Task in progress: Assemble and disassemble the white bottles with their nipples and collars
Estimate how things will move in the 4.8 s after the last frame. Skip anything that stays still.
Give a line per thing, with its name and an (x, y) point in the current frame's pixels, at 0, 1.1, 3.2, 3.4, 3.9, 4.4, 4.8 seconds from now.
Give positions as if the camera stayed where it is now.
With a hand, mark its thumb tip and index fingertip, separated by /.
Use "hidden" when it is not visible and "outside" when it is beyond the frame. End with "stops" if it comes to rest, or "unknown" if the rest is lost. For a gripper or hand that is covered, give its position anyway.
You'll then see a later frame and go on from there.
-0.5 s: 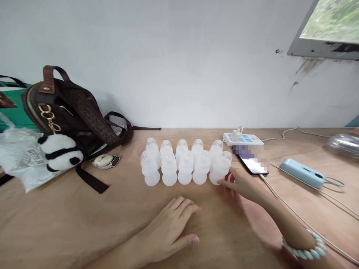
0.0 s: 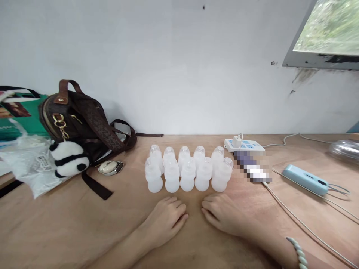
white baby bottle: (154, 176) (154, 176) (139, 185) (183, 220) (186, 241) (178, 234) (178, 219)
clear dome bottle cap: (151, 164) (151, 164) (132, 177) (206, 213) (220, 236) (231, 209) (235, 198)
translucent screw collar: hidden hidden hidden (196, 216) (205, 239) (200, 219) (189, 200)
clear silicone nipple: hidden hidden hidden hidden hidden (210, 212) (194, 192)
left hand: (184, 214)/(179, 221) (184, 214)/(178, 223) (152, 189)/(145, 177) (175, 229)/(185, 207) (193, 268)/(195, 262) (178, 246)/(192, 244) (185, 233)/(192, 212)
right hand: (206, 209)/(211, 219) (198, 210)/(203, 216) (198, 214)/(204, 219) (198, 248)/(197, 210) (212, 262)/(205, 234) unknown

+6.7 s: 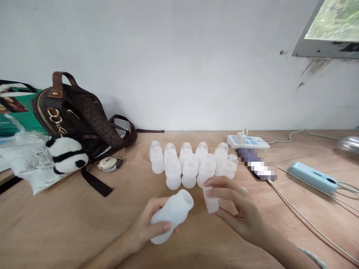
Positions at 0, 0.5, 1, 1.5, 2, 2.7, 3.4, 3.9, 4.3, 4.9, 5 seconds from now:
white baby bottle: (171, 215) (150, 175) (156, 172) stops
translucent screw collar: (211, 200) (199, 207) (197, 208) (194, 208) (186, 221) (190, 234) (206, 217) stops
clear silicone nipple: (206, 207) (206, 206) (204, 207) (202, 208) (189, 220) (196, 228) (174, 221) stops
left hand: (172, 226)/(180, 215) (156, 177)/(154, 171) (159, 183)/(155, 171) (182, 207)/(185, 215) (194, 218)/(193, 227) (192, 233)/(194, 242) (169, 207)/(174, 210) (178, 195)/(193, 191) (185, 188)/(199, 186) (185, 186)/(199, 185) (182, 189)/(194, 190)
right hand: (213, 206)/(204, 197) (200, 218)/(192, 202) (199, 218)/(191, 202) (196, 219)/(195, 209) (193, 227)/(187, 225) (192, 268)/(185, 226) (204, 229)/(198, 209) (212, 196)/(206, 200) (211, 193)/(204, 195) (210, 193)/(205, 194) (221, 184)/(227, 191)

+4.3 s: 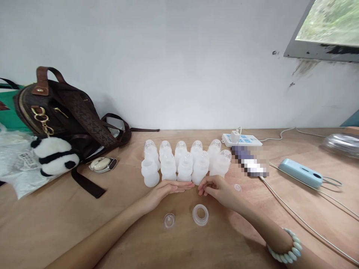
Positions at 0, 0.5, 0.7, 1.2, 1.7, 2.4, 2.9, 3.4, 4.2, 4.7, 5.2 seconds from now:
white baby bottle: (150, 151) (150, 151) (150, 151) (150, 151) (150, 151) (121, 152) (185, 208) (133, 197) (188, 202) (187, 204) (177, 208)
clear dome bottle cap: (149, 145) (149, 145) (149, 145) (149, 145) (149, 145) (113, 136) (213, 207) (276, 168) (237, 187) stops
translucent screw collar: (200, 214) (200, 214) (200, 214) (200, 214) (200, 214) (209, 214) stops
translucent screw collar: hidden hidden hidden hidden hidden (116, 143) (200, 205) (149, 183) (203, 197) stops
clear silicone nipple: hidden hidden hidden hidden hidden hidden hidden (157, 177) (212, 193) (211, 196) (214, 193)
left hand: (180, 187)/(194, 184) (180, 185)/(193, 184) (177, 188)/(189, 189) (140, 171)/(135, 163) (137, 160)/(152, 157) (131, 153)/(127, 142) (187, 218)/(198, 216) (146, 202)/(144, 179) (190, 205)/(194, 186) (189, 209)/(193, 187) (186, 224)/(186, 202)
right hand: (206, 191)/(199, 193) (205, 191)/(200, 192) (215, 182)/(220, 189) (220, 178)/(220, 166) (221, 174)/(230, 177) (207, 208)/(219, 215) (196, 222)/(198, 200) (261, 170)/(263, 166) (197, 194)/(200, 196) (202, 199)/(198, 197) (212, 199)/(201, 203)

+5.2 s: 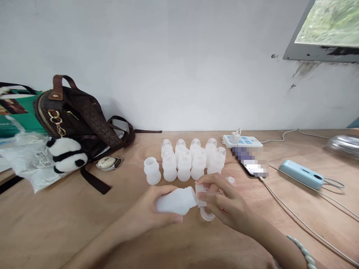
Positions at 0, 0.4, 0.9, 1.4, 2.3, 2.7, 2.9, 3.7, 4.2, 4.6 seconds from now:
white baby bottle: (152, 170) (152, 170) (154, 160) (153, 156) stops
white baby bottle: (176, 202) (145, 188) (150, 174) (153, 173) stops
white baby bottle: (169, 165) (169, 165) (169, 165) (169, 165) (169, 165) (169, 165) (169, 165) (169, 165) (172, 166) (184, 196)
clear dome bottle cap: (169, 155) (169, 155) (169, 155) (169, 155) (169, 155) (169, 155) (169, 155) (169, 155) (171, 154) (204, 196)
translucent screw collar: (201, 194) (206, 186) (204, 185) (201, 188) (199, 199) (223, 179) (211, 177) (209, 195) stops
clear silicone nipple: (211, 190) (213, 187) (212, 185) (209, 187) (209, 197) (183, 190) (161, 202) (159, 210) stops
left hand: (183, 218)/(185, 198) (149, 192)/(149, 184) (157, 178)/(144, 174) (160, 180)/(157, 179) (204, 198)/(206, 202) (185, 189)/(180, 195) (162, 197)/(156, 204) (157, 193)/(160, 197) (174, 165)/(170, 148) (193, 202)/(205, 197)
right hand: (208, 196)/(198, 198) (206, 192)/(202, 182) (203, 189)/(200, 179) (200, 194)/(202, 185) (198, 209)/(196, 190) (217, 189)/(219, 170) (211, 185)/(207, 171) (222, 196)/(213, 199) (215, 183)/(214, 194) (201, 210)/(203, 188)

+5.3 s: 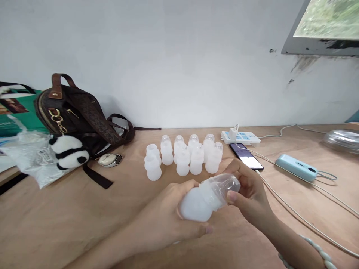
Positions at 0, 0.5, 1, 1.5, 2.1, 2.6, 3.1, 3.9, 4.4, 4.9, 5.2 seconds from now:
white baby bottle: (197, 203) (164, 194) (174, 187) (177, 189) (174, 197) (180, 197) (158, 175) (167, 177) (166, 168) (167, 164) (167, 164)
clear dome bottle cap: (227, 186) (228, 174) stops
translucent screw collar: (213, 194) (175, 184) (184, 181) (188, 184) (189, 196) (192, 195) (208, 177) (201, 182) (199, 182) (195, 183) (191, 188)
clear silicone nipple: hidden (179, 179) (192, 176) (195, 181) (197, 187) (200, 191) (202, 188) (207, 182) (206, 182) (202, 183) (198, 190)
left hand: (211, 220)/(205, 207) (171, 204)/(164, 186) (179, 189)/(177, 177) (181, 190)/(180, 177) (187, 203)/(181, 183) (181, 200)/(181, 183) (170, 178)/(168, 167) unknown
right hand: (221, 189)/(225, 187) (232, 172)/(234, 163) (227, 159)/(232, 161) (203, 177)/(202, 173) (188, 205)/(182, 189) (186, 206)/(186, 183) (210, 181)/(202, 181) (199, 186)/(194, 179) (197, 187)/(192, 179) (194, 193)/(197, 182) (195, 197)/(192, 188)

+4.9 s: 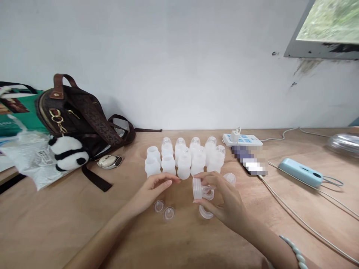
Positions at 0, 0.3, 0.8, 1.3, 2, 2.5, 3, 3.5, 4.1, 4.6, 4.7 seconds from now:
white baby bottle: (167, 146) (167, 146) (167, 146) (167, 146) (167, 146) (167, 146) (167, 146) (167, 146) (172, 122) (182, 215) (184, 219)
translucent screw collar: (197, 188) (194, 195) (197, 200) (231, 166) (218, 188) (195, 202) (190, 200) stops
clear silicone nipple: (205, 189) (201, 196) (206, 199) (157, 190) (163, 197) (162, 197) (162, 197) (162, 197) (162, 197) hidden hidden
left hand: (175, 180)/(181, 182) (197, 192)/(201, 204) (204, 201)/(207, 197) (162, 185)/(157, 195) (162, 189)/(164, 197) (159, 189)/(163, 193) (158, 190)/(162, 195) (156, 190)/(165, 191) (150, 186)/(144, 171) (178, 227)/(175, 208) (181, 232)/(178, 210)
right hand: (196, 199)/(199, 188) (198, 203)/(194, 194) (195, 212)/(196, 185) (222, 172)/(228, 155) (223, 192)/(212, 187) (218, 220)/(206, 208) (212, 214)/(208, 210) (175, 139)/(175, 137) (186, 116)/(190, 117) (204, 194)/(209, 204) (209, 197)/(215, 207)

